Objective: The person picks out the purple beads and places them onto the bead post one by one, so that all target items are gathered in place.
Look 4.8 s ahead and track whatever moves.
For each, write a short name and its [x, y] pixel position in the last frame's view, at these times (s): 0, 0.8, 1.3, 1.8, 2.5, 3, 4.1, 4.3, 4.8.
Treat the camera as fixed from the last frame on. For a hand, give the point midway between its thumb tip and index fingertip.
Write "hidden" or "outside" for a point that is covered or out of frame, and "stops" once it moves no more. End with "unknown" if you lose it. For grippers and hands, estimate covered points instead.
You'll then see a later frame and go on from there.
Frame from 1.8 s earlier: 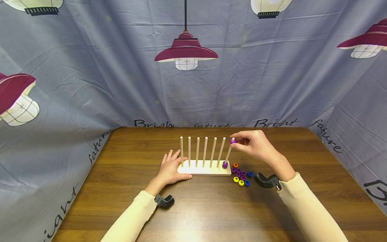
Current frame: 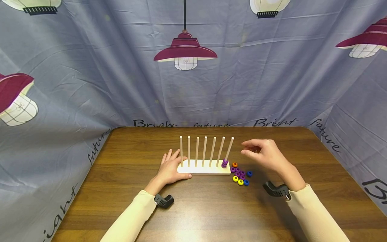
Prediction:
purple bead: [242, 173] [242, 173] [242, 173] [242, 173] [243, 172] [244, 170] [243, 169] [244, 168] [243, 162]
right hand: [246, 150] [250, 164] [249, 169] [247, 172] [246, 174] [247, 172] [246, 170] [246, 170] [247, 164]

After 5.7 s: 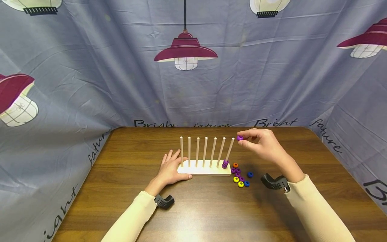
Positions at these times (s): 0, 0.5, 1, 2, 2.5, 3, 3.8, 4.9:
purple bead: [240, 138] [235, 134] [234, 135] [234, 135] [234, 137] [233, 139] [232, 141] [226, 159]

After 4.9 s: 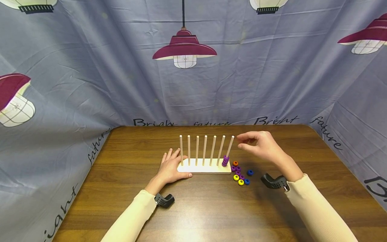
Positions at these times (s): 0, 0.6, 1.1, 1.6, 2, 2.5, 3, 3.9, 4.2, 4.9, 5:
right hand: [243, 143] [248, 159] [248, 174] [247, 177] [246, 179] [245, 178] [245, 179] [247, 174] stops

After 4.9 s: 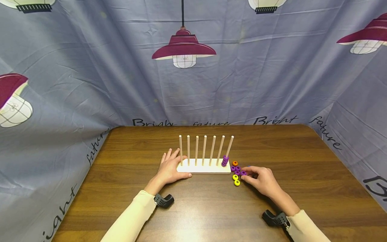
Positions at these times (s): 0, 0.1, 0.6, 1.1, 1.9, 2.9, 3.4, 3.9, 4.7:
purple bead: [244, 173] [244, 173] [245, 166] [246, 150] [240, 132] [233, 133] [233, 135] [232, 137] [231, 139]
right hand: [246, 175] [246, 175] [248, 168] [249, 153] [242, 134] [236, 134] [235, 136] [235, 138] [235, 140]

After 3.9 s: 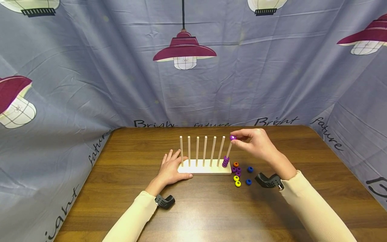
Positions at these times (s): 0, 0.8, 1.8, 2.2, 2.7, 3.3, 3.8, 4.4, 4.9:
purple bead: [233, 138] [232, 140] [227, 156] stops
right hand: [236, 139] [235, 141] [242, 145] [245, 155] [245, 163] [244, 167] [244, 169] [242, 171] [242, 172]

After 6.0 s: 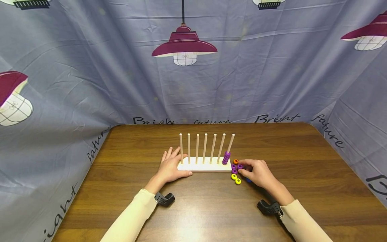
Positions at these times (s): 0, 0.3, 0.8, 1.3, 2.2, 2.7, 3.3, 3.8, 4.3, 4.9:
purple bead: [240, 166] [240, 166] [239, 166] [240, 163] [243, 153] [243, 147] [241, 139] [239, 133] [235, 132] [233, 136]
right hand: [243, 168] [243, 168] [242, 168] [243, 165] [245, 155] [245, 149] [244, 141] [242, 135] [238, 134] [237, 137]

